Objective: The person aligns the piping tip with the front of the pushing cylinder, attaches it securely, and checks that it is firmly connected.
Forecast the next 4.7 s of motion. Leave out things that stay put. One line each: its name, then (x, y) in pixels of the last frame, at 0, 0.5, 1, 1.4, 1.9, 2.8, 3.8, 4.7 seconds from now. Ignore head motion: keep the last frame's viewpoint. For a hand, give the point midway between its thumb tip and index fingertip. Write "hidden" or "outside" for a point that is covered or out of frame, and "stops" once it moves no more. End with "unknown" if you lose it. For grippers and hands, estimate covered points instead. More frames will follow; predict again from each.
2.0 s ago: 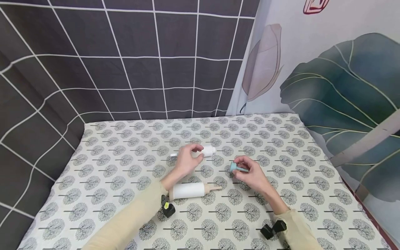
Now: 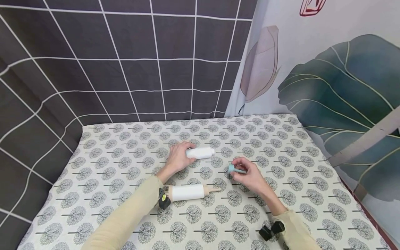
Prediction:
light blue piping tip: (234, 169) (234, 169) (234, 168) (233, 168) (231, 167) (228, 167) stops
white cylinder with light blue plunger: (196, 153) (195, 154) (196, 157) (197, 161) (199, 163) (200, 166) stops
left hand: (197, 154) (197, 154) (197, 157) (198, 161) (200, 164) (202, 168) stops
right hand: (234, 171) (234, 171) (234, 170) (233, 170) (232, 170) (228, 170) stops

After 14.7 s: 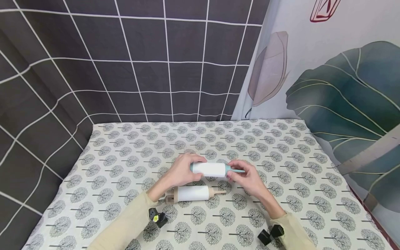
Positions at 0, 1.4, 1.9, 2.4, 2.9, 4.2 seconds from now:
right hand: (231, 171) (231, 170) (230, 170) (230, 172) (230, 171) (243, 162)

